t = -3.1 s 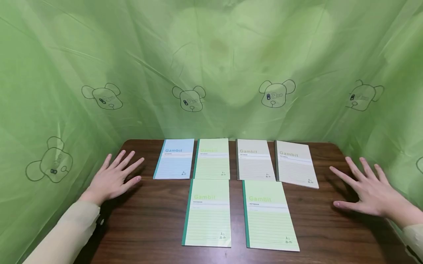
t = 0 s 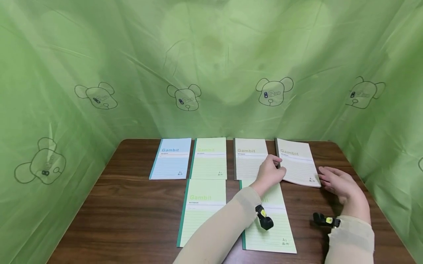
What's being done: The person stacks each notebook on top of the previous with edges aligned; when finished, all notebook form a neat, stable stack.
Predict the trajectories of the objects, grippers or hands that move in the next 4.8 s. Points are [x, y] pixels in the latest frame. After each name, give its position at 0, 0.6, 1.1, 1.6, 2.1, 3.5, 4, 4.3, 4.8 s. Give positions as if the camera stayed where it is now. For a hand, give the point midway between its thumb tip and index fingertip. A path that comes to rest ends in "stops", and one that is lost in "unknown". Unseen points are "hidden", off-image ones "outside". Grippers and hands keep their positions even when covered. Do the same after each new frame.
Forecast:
beige Gambit notebook: [297, 162] [299, 161] [288, 154] [259, 149] [250, 155] [251, 162] [250, 164] [249, 166] [239, 176]
left hand: [283, 166] [284, 167] [272, 161] [243, 156] [234, 162] [235, 167] [235, 167] [235, 167] [240, 173]
right hand: [325, 169] [317, 176] [305, 167] [278, 161] [267, 165] [268, 171] [269, 169] [269, 169] [271, 172]

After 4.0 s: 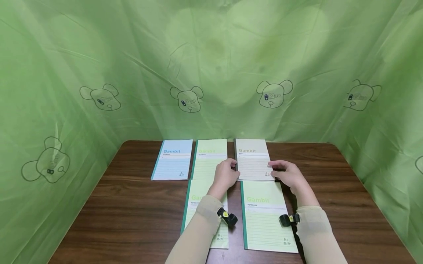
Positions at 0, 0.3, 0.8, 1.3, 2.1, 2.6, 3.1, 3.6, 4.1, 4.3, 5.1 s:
beige Gambit notebook: [253, 159] [253, 160] [246, 165] [246, 165] [246, 165] [246, 165] [246, 165] [246, 165] [246, 165] [246, 165] hidden
green Gambit notebook: [267, 216] [267, 216] [267, 216] [267, 216] [268, 215] [268, 209] [267, 182] [260, 156] [257, 147] [258, 147] [255, 153]
left hand: [237, 168] [237, 168] [241, 173] [242, 194] [245, 206] [247, 196] [246, 167] [238, 148] [237, 144] [237, 146] [237, 153]
right hand: [270, 169] [270, 170] [272, 172] [287, 195] [284, 207] [285, 206] [286, 181] [277, 156] [274, 147] [275, 147] [271, 153]

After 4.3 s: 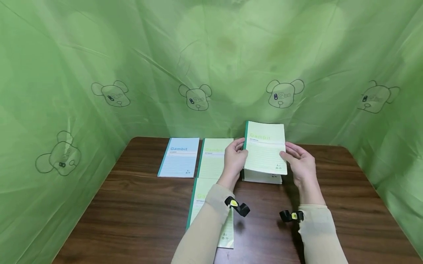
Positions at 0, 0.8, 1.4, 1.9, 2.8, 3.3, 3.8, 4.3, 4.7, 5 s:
green Gambit notebook: [266, 147] [263, 153] [262, 156] stops
green Gambit notebook: [202, 199] [202, 199] [202, 199] [202, 199] [202, 199] [202, 199] [202, 199] [202, 199] [208, 211] [210, 211]
left hand: [244, 145] [244, 153] [243, 156] [242, 157] [235, 160] [212, 173] [190, 182] [187, 195] [192, 198] [192, 200]
right hand: [283, 148] [279, 154] [277, 159] [278, 160] [273, 154] [245, 180] [243, 195] [234, 204] stops

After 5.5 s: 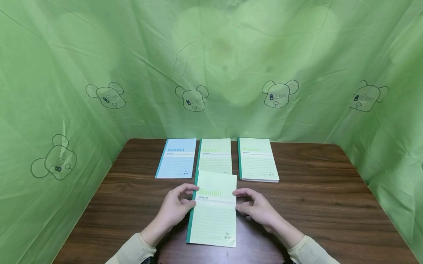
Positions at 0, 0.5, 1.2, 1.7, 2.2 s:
green Gambit notebook: [214, 208] [217, 192] [238, 157] [249, 148] hidden
left hand: [196, 198] [197, 181] [218, 147] [228, 144] unknown
right hand: [233, 202] [234, 197] [255, 159] [266, 150] unknown

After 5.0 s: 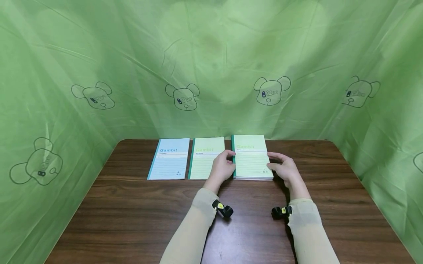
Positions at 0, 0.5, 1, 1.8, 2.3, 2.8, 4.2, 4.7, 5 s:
green Gambit notebook: [252, 155] [251, 155] [250, 156] [237, 159] stops
green Gambit notebook: [206, 158] [206, 158] [206, 158] [206, 158] [206, 158] [206, 158] [202, 156] [202, 150] [207, 146]
left hand: [233, 160] [233, 160] [235, 159] [221, 152] [201, 148] [190, 152] [189, 150] [187, 147] [192, 145]
right hand: [268, 159] [268, 160] [267, 159] [255, 154] [236, 158] [224, 158] [220, 161] [222, 157] [226, 154]

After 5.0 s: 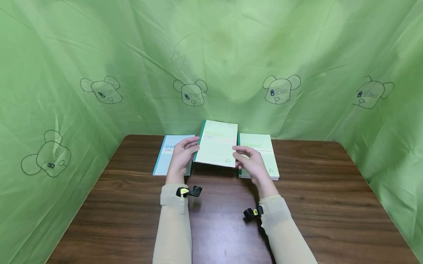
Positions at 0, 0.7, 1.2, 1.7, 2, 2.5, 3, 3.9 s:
green Gambit notebook: [217, 144] [226, 140] [240, 140] [254, 143] [257, 144] [260, 152] [259, 153] [257, 153]
left hand: [198, 142] [206, 139] [220, 141] [233, 145] [237, 148] [241, 155] stops
right hand: [233, 151] [243, 148] [258, 147] [271, 150] [275, 150] [276, 156] [276, 158] [274, 159]

